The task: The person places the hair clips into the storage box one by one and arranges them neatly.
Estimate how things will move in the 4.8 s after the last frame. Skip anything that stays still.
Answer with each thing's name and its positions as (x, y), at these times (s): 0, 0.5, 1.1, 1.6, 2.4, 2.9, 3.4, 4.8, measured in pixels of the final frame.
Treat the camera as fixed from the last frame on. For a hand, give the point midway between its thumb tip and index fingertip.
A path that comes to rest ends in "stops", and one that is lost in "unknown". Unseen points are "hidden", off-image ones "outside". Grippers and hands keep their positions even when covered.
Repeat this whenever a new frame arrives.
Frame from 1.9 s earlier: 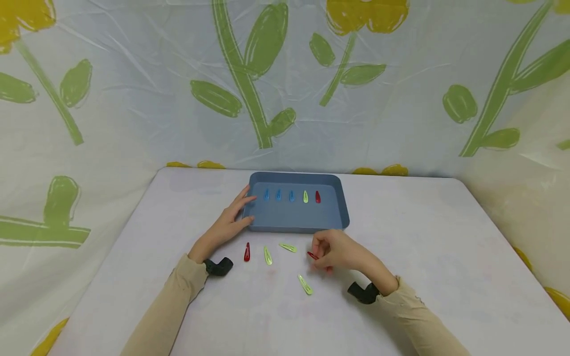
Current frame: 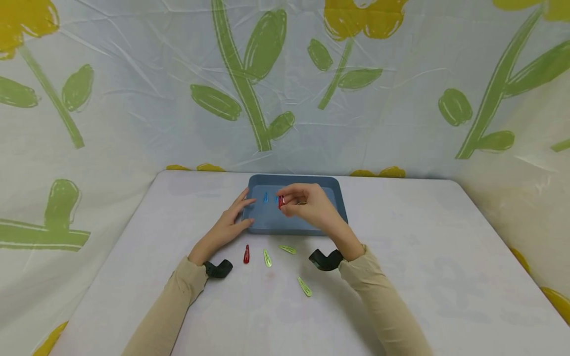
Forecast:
red hair clip: (281, 202) (275, 189) (269, 193) (265, 204) (264, 211) stops
right hand: (280, 203) (274, 188) (268, 192) (265, 202) (262, 213) stops

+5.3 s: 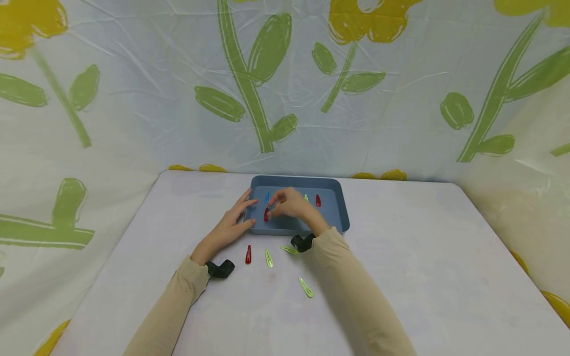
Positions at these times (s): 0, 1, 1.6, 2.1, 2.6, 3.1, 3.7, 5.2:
lime green hair clip: (289, 250) (289, 250) (289, 250) (286, 251) (284, 253) (278, 249) (277, 223) (281, 213)
right hand: (270, 211) (288, 237) (290, 252) (291, 255) (288, 257) (282, 251) (280, 229) (283, 215)

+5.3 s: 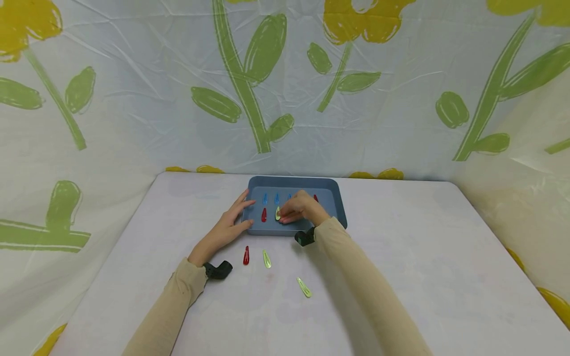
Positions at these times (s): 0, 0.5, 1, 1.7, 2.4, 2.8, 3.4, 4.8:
right hand: (280, 215) (277, 217) (276, 216) (277, 217) (285, 214) (293, 225) (304, 272) (302, 283)

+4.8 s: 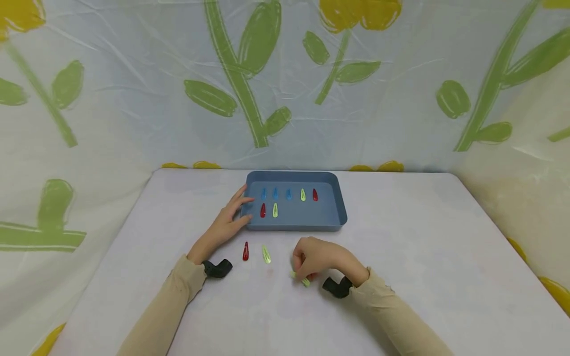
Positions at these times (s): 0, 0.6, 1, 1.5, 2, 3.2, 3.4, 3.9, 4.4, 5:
lime green hair clip: (302, 279) (297, 273) (295, 265) (299, 253) (296, 231) (290, 181) (289, 183) (286, 200) (289, 209) (289, 211)
right hand: (303, 279) (300, 276) (296, 268) (298, 251) (298, 229) (291, 178) (291, 178) (289, 195) (290, 206) (291, 209)

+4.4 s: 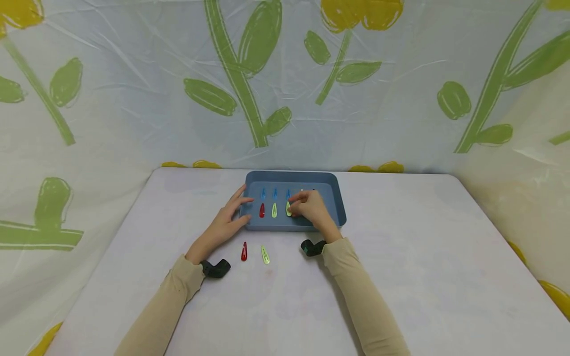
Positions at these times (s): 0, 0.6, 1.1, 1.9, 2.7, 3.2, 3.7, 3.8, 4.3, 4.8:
right hand: (290, 206) (290, 209) (291, 209) (290, 209) (290, 209) (291, 201) (276, 205) (272, 211) (262, 248) (263, 257)

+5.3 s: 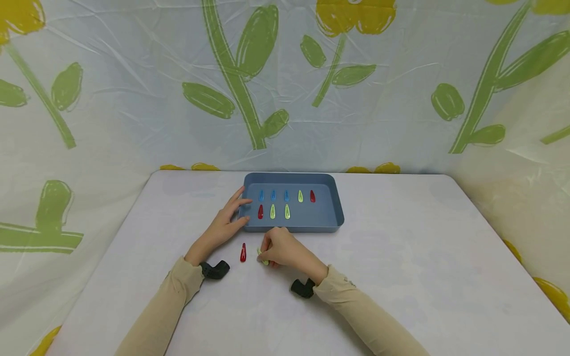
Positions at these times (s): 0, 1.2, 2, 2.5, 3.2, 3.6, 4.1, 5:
lime green hair clip: (263, 257) (273, 225) (287, 205) (300, 202) (308, 202) (309, 199) (312, 199) (301, 211)
right hand: (261, 259) (273, 227) (289, 207) (301, 203) (309, 202) (310, 199) (313, 199) (302, 210)

